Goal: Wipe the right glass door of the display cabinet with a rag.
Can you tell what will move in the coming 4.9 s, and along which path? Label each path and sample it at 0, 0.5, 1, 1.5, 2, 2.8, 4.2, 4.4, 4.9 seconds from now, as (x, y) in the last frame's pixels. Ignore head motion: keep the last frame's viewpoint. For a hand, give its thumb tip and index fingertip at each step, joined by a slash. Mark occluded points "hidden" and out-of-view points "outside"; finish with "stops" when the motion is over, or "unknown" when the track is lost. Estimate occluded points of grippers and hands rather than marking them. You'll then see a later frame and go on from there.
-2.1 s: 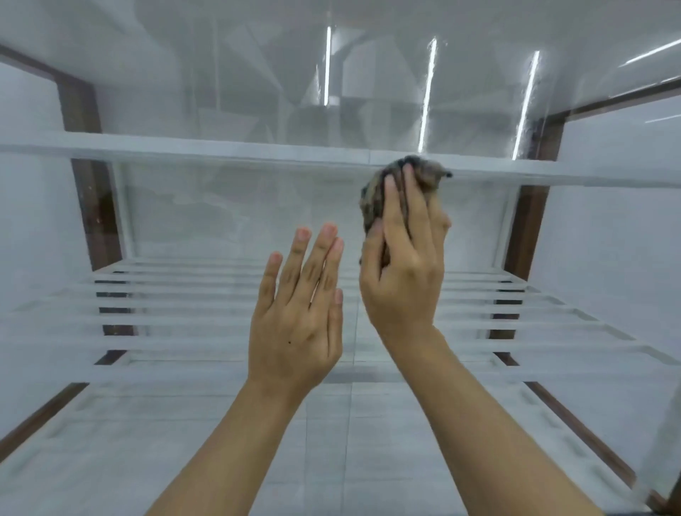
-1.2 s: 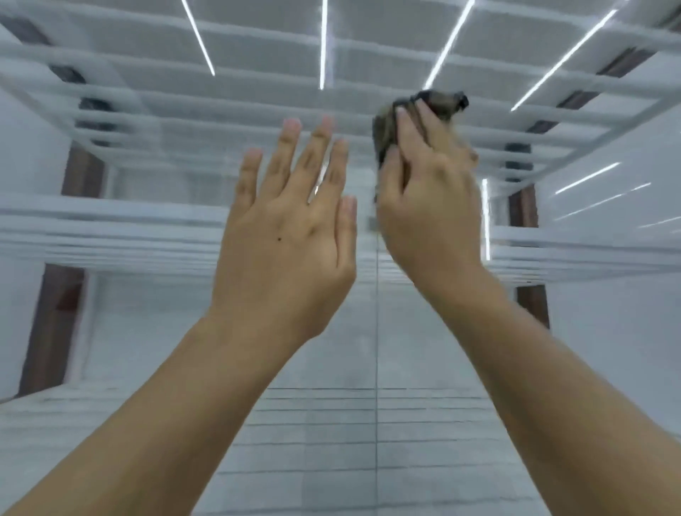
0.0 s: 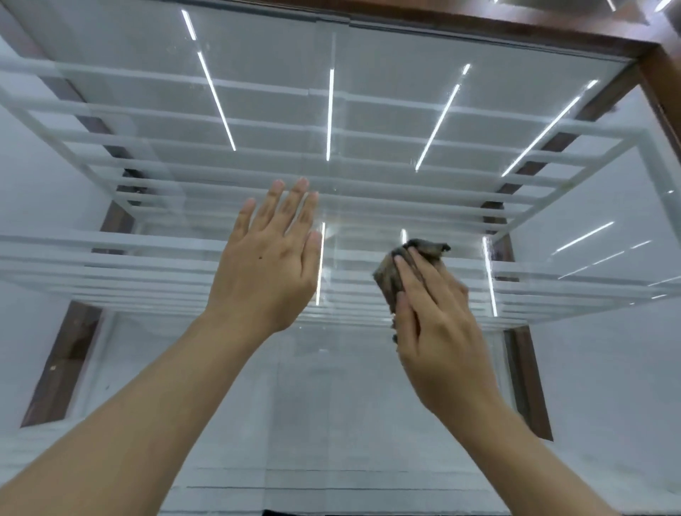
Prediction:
brown-grey rag: (404, 270) (469, 263) (526, 251) (591, 250) (578, 220) (605, 242) (545, 219) (616, 253) (637, 228)
left hand: (313, 229)/(309, 183) (313, 234)/(307, 186) (372, 231)/(358, 191) (418, 238)/(402, 193) (424, 240)/(401, 195) (492, 254)/(471, 207) (498, 253)/(475, 205) (500, 255)/(475, 206) (549, 260)/(521, 211)
right hand: (404, 295)/(403, 258) (470, 288)/(462, 256) (526, 273)/(517, 244) (588, 269)/(579, 242) (570, 232)/(569, 211) (597, 264)/(593, 235) (541, 237)/(536, 206) (611, 268)/(604, 236) (632, 243)/(625, 216)

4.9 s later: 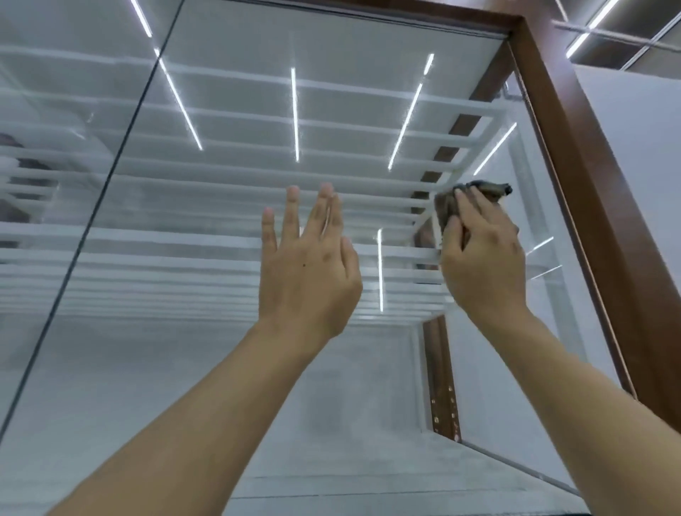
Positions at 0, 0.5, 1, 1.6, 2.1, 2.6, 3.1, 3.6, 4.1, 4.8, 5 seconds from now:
brown-grey rag: (464, 203) (430, 184) (433, 246) (533, 201) (524, 193) (537, 205) (545, 263) (576, 364) (602, 384) (462, 316) (555, 377)
left hand: (341, 235)/(327, 184) (347, 235)/(333, 184) (348, 235)/(332, 185) (432, 254)/(411, 204) (433, 253)/(412, 205) (432, 253)/(412, 204) (436, 261)/(411, 214) (444, 326)/(418, 267) (445, 324)/(419, 267) (387, 347)/(372, 287) (389, 350)/(373, 288)
right hand: (455, 219)/(458, 192) (423, 202)/(426, 175) (436, 278)/(429, 239) (526, 216)/(528, 191) (515, 205)/(516, 181) (530, 224)/(529, 200) (541, 286)/(539, 251) (568, 396)/(559, 337) (596, 419)/(593, 353) (462, 356)/(464, 300) (546, 411)/(549, 345)

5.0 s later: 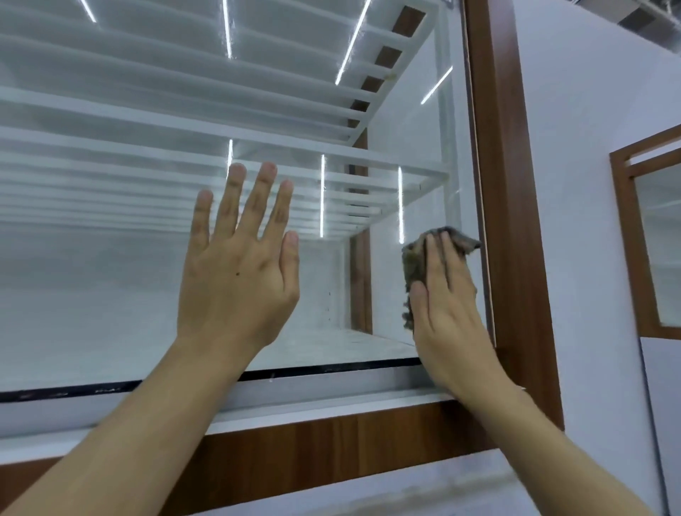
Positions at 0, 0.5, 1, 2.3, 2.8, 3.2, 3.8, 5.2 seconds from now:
brown-grey rag: (431, 261) (416, 200) (368, 199) (245, 216) (262, 282) (244, 267) (271, 207) (237, 136)
left hand: (290, 233)/(279, 175) (289, 232)/(278, 174) (285, 229)/(278, 174) (149, 211)/(142, 151) (149, 212)/(142, 153) (147, 210)/(143, 151) (29, 216)/(20, 147) (19, 219)/(17, 149)
right hand: (419, 286)/(432, 236) (403, 216)/(420, 179) (355, 228)/(369, 184) (238, 251)/(251, 192) (257, 327)/(263, 257) (237, 314)/(244, 241) (253, 236)/(277, 194) (211, 163)/(245, 128)

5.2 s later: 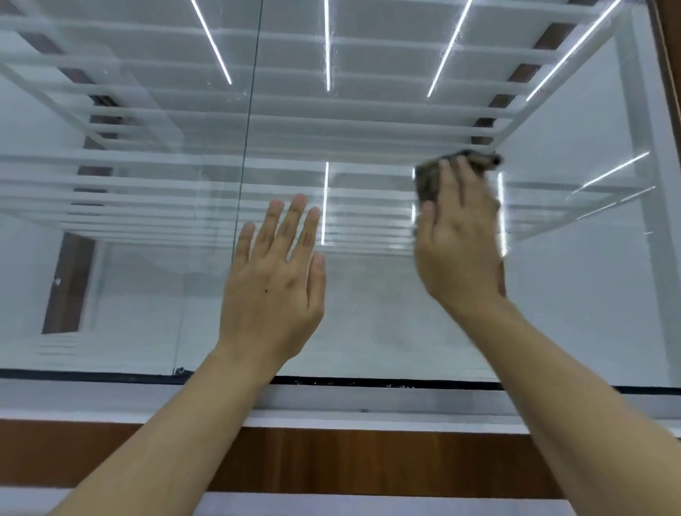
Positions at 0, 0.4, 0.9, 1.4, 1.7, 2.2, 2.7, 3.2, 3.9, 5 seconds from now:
brown-grey rag: (449, 177) (371, 180) (325, 194) (294, 285) (277, 156) (250, 257) (241, 368) (295, 376) (551, 371) (632, 369)
left hand: (314, 254)/(307, 204) (240, 240)/(232, 187) (233, 240)/(230, 186) (229, 239)/(228, 186) (212, 238)/(211, 188) (209, 241)/(208, 189) (212, 245)/(205, 195) (264, 254)/(255, 207) (461, 265)/(435, 221) (573, 288)/(553, 233)
right hand: (432, 202)/(449, 168) (359, 207)/(378, 167) (317, 232)/(331, 186) (299, 321)/(298, 264) (275, 187)/(285, 150) (258, 297)/(252, 250) (265, 380)/(231, 357) (318, 397)/(290, 373) (582, 395)/(545, 363) (654, 394)/(621, 362)

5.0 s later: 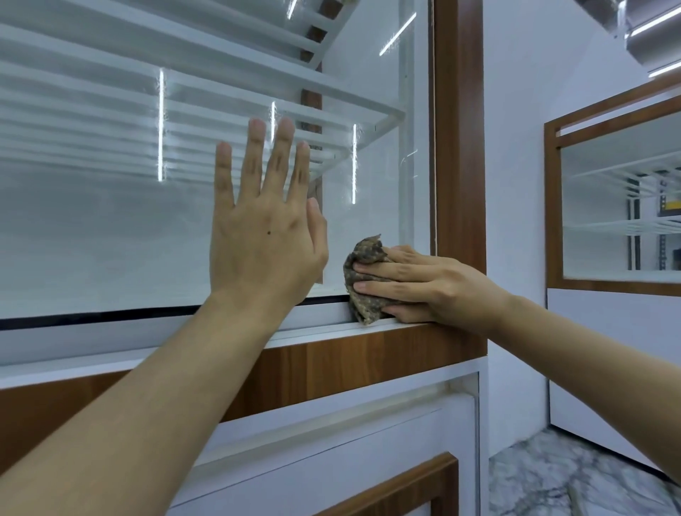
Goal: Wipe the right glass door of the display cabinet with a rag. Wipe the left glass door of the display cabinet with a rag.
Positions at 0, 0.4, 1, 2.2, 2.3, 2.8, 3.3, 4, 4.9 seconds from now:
brown-grey rag: (366, 280) (372, 276) (387, 287) hidden hidden hidden hidden hidden hidden
left hand: (311, 197)/(298, 134) (313, 198)/(299, 135) (307, 214)/(312, 173) unknown
right hand: (379, 299)/(358, 274) (383, 291)/(367, 267) (381, 281)/(374, 252) unknown

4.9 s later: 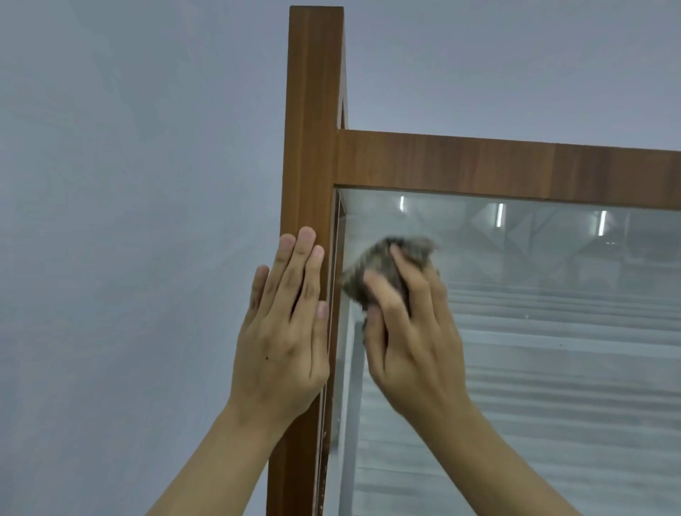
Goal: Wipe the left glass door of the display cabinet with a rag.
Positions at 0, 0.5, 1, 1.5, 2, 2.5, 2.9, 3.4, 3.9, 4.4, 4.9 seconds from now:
brown-grey rag: (383, 271) (361, 302) (363, 240) (364, 219) (363, 224) (357, 289) (437, 243) (443, 263) (441, 333) (487, 360) (561, 360)
left hand: (316, 300)/(309, 243) (309, 301)/(303, 245) (309, 301)/(304, 247) (307, 301)/(304, 248) (307, 301)/(304, 248) (309, 303)/(306, 247) (321, 306)/(306, 249) (375, 310)/(367, 258) (397, 312)/(389, 260) stops
right hand: (375, 305)/(373, 264) (351, 327)/(354, 277) (353, 270)/(359, 223) (361, 237)/(367, 193) (353, 254)/(364, 206) (340, 327)/(350, 278) (418, 267)/(439, 225) (435, 302)/(443, 254) (445, 370)/(443, 320) (483, 387)/(486, 338) (553, 383)/(550, 335)

